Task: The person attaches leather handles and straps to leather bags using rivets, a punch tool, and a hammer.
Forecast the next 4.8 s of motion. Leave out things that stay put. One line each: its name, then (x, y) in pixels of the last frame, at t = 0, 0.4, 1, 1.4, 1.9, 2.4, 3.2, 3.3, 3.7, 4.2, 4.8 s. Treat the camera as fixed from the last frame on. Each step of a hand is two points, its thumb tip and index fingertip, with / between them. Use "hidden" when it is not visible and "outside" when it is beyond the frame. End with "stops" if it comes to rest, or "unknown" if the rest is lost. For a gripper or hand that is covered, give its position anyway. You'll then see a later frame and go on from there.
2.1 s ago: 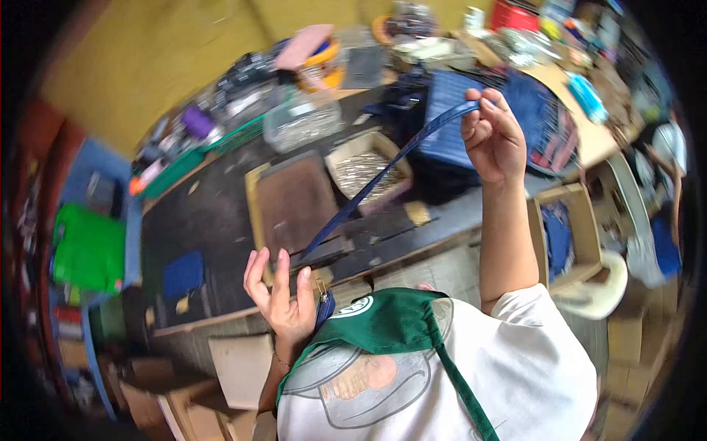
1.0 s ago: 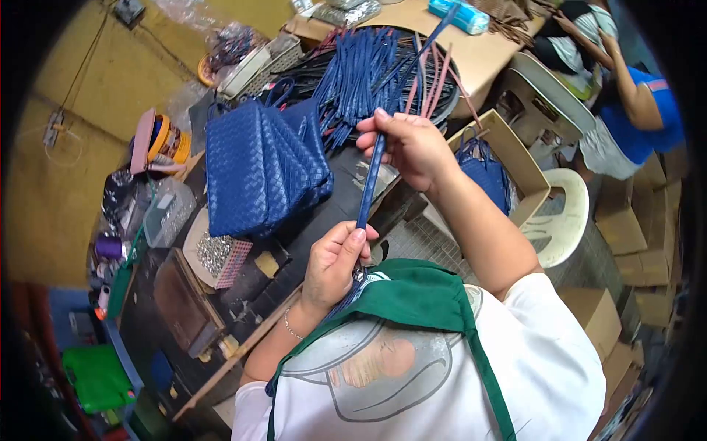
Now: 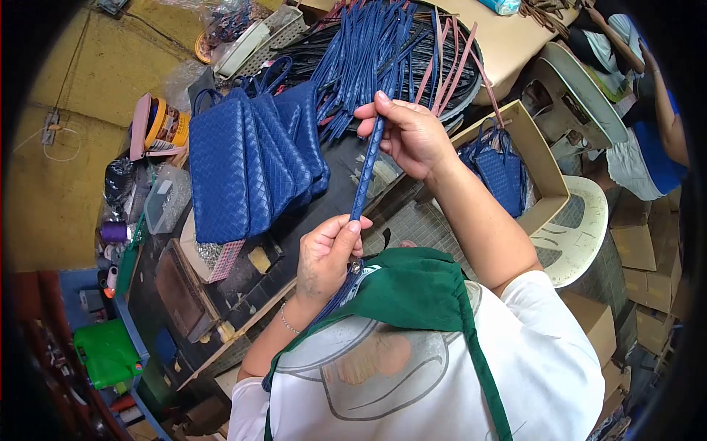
blue woven leather pouch: (337, 298) (329, 304) (324, 303) (326, 305) (327, 309) (320, 317) (303, 334) (302, 334) (299, 342) (258, 373) (206, 386)
blue leather strap: (376, 141) (373, 137) (391, 121) (379, 125) (376, 126) (365, 151) (376, 162) (375, 163) (369, 180) (234, 265) (163, 315)
left hand: (355, 224)/(369, 222) (340, 223)/(348, 207) (322, 229)/(316, 195) (343, 228)/(344, 210) (341, 231)/(341, 212) (330, 221)/(352, 219) (333, 256)/(334, 242) (334, 258)/(334, 243) (326, 261)/(324, 255) (266, 323)/(270, 317) (187, 348)/(190, 344)
right hand: (381, 93)/(362, 112) (384, 93)/(360, 110) (392, 101)/(356, 99) (379, 110)/(345, 109) (374, 109)/(344, 114) (343, 179)/(346, 184) (333, 218)/(336, 203) (333, 220)/(335, 204) (325, 234)/(330, 218) (163, 180)/(182, 184) (221, 248)/(224, 240)

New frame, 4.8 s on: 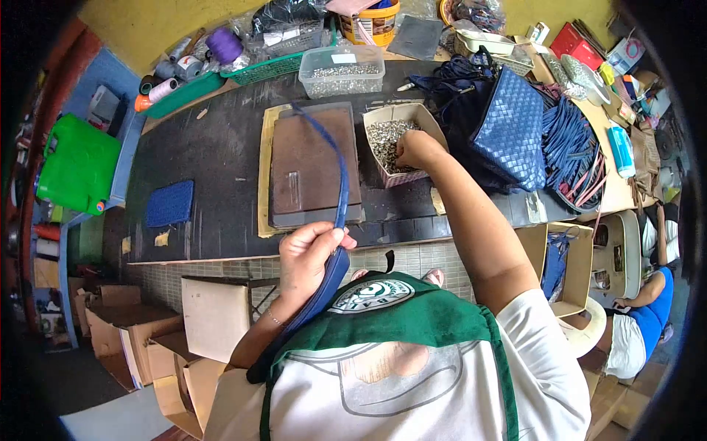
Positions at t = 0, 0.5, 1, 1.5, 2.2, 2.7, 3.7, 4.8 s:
blue woven leather pouch: (315, 303) (309, 298) (332, 294) (329, 303) (314, 315) (278, 365) (306, 327) hidden
blue leather strap: (340, 163) (357, 148) (387, 154) (385, 162) (386, 179) (442, 184) (520, 257) (517, 278)
small metal rivet post: hidden (394, 169) (388, 198) (377, 210) hidden hidden (364, 249) (367, 262)
left hand: (334, 231)/(343, 230) (356, 193)/(361, 192) (379, 201)/(375, 192) (375, 214)/(371, 203) (372, 239)/(374, 244) (366, 309)/(364, 298) (357, 259)/(354, 247) (358, 273)/(353, 261)
right hand: (399, 159)/(404, 156) (398, 154)/(398, 155) (396, 194)/(391, 193) (386, 199)/(384, 195) (381, 164)/(379, 138) (434, 71)/(428, 63) (386, 244)/(394, 223) (385, 260)/(394, 242)

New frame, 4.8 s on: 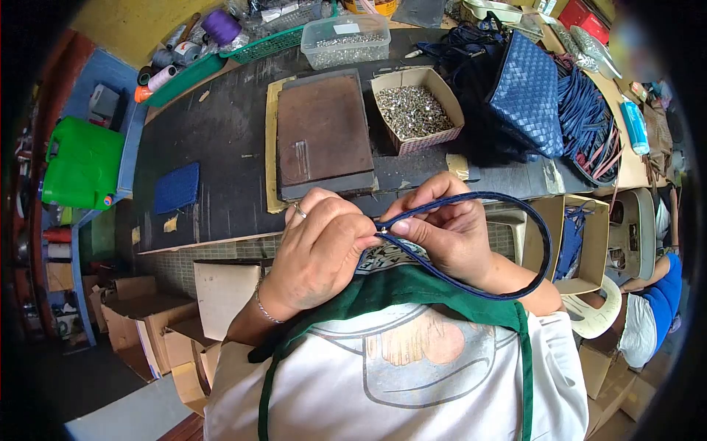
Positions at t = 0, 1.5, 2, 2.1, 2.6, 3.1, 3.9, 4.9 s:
blue woven leather pouch: hidden (232, 302) (290, 232) (292, 226) (280, 234) (288, 217) (285, 247) (258, 273)
blue leather strap: (547, 245) (498, 177) (236, 162) (210, 173) (178, 128) (167, 80) (217, 25) (126, 223)
small silver rivet cap: hidden hidden hidden hidden hidden (313, 124) (325, 161) (285, 201)
left hand: (374, 242)/(367, 227) (333, 211)/(323, 203) (275, 222)/(272, 222) (274, 218)/(272, 221) (268, 185)/(278, 189) (301, 138)/(311, 138) (314, 165)/(328, 148) (303, 212)/(291, 207)
right hand: (403, 226)/(412, 205) (342, 209)/(344, 171) (361, 44)/(365, 42) (362, 52)/(366, 50) (361, 39)/(363, 38) (322, 127)/(316, 123) (335, 167)/(335, 157) (298, 207)/(293, 198)

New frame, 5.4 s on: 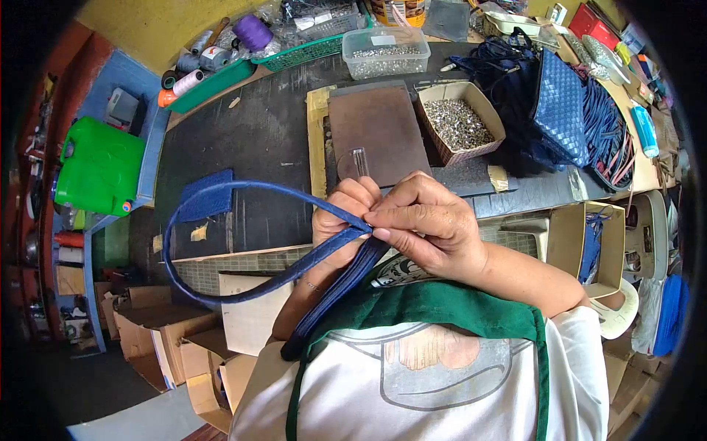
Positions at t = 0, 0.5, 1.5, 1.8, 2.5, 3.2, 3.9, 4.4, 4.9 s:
blue woven leather pouch: (337, 291) (337, 291) (340, 298) (343, 293) (352, 291) (347, 287) (365, 267) (429, 237) (549, 99)
blue leather strap: (167, 243) (173, 224) (177, 224) (197, 161) (267, 252) (361, 47) outside (527, 8) hidden
small silver rivet cap: (368, 224) (368, 224) (379, 236) hidden hidden hidden hidden hidden hidden
left hand: (383, 232)/(371, 223) (385, 240)/(370, 229) (386, 250)/(376, 235) (375, 233)/(382, 217) (382, 223)/(377, 194) (375, 193)/(389, 185) (413, 144)/(434, 150) (559, 17)/(580, 22) (365, 25)/(354, 21)
right hand: (378, 236)/(374, 221) (382, 229)/(377, 220) (387, 244)/(382, 227) (382, 239)/(385, 209) (379, 223)/(380, 201) (383, 197)/(371, 202) (425, 174)/(406, 172) (540, 150)/(528, 145) (533, 41)/(540, 41)

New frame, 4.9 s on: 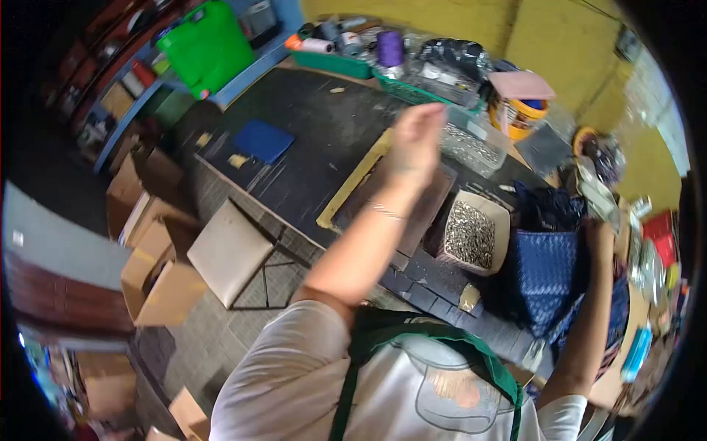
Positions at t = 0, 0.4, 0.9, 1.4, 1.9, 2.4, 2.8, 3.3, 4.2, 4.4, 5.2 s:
blue woven leather pouch: (263, 141) (263, 141) (306, 84) (456, 245) (505, 309) (468, 419) (459, 410) (457, 410) (473, 394) (476, 394) (470, 400)
blue leather strap: hidden hidden hidden hidden hidden hidden hidden hidden (552, 376) (555, 376) (537, 380)
left hand: (443, 116)/(440, 106) (282, 163)/(271, 150) (291, 51)/(284, 51) (517, 227)/(513, 172) (487, 158)/(478, 180) (491, 379)/(496, 349) (486, 405)/(481, 408) (482, 403)/(481, 406) (517, 382)/(513, 384) stops
right hand: (590, 214)/(597, 218) (640, 278)/(644, 270) (367, 210)/(406, 154) (462, 263)/(475, 243) (508, 361)/(524, 348) (504, 399)/(508, 394) (589, 334)/(585, 339) (583, 327)/(581, 331) (535, 378)/(531, 375) (536, 377)/(532, 375) (527, 383)/(526, 373)

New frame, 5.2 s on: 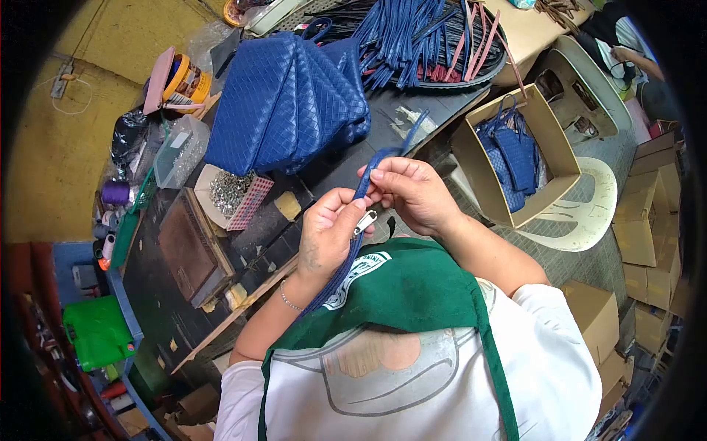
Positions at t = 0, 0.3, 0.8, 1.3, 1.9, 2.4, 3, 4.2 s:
blue woven leather pouch: (334, 280) (336, 279) (337, 277) (326, 290) (316, 303) (323, 274) (328, 272) (324, 290)
blue leather strap: (381, 154) (374, 143) (383, 141) (419, 130) (407, 143) (394, 148) (391, 136) (382, 145)
left hand: (360, 199)/(368, 201) (359, 202)/(369, 201) (356, 202)/(367, 208) (334, 258)/(344, 261) (313, 280)/(324, 283) (325, 206)/(337, 222) (348, 194)/(349, 208) (351, 228)/(352, 217)
right hand: (376, 173)/(361, 173) (376, 171)/(362, 175) (379, 158)/(365, 157) (450, 52)/(438, 46) (433, 77)/(419, 71) (393, 139)/(376, 130) (365, 188)/(352, 188) (369, 191)/(366, 191)

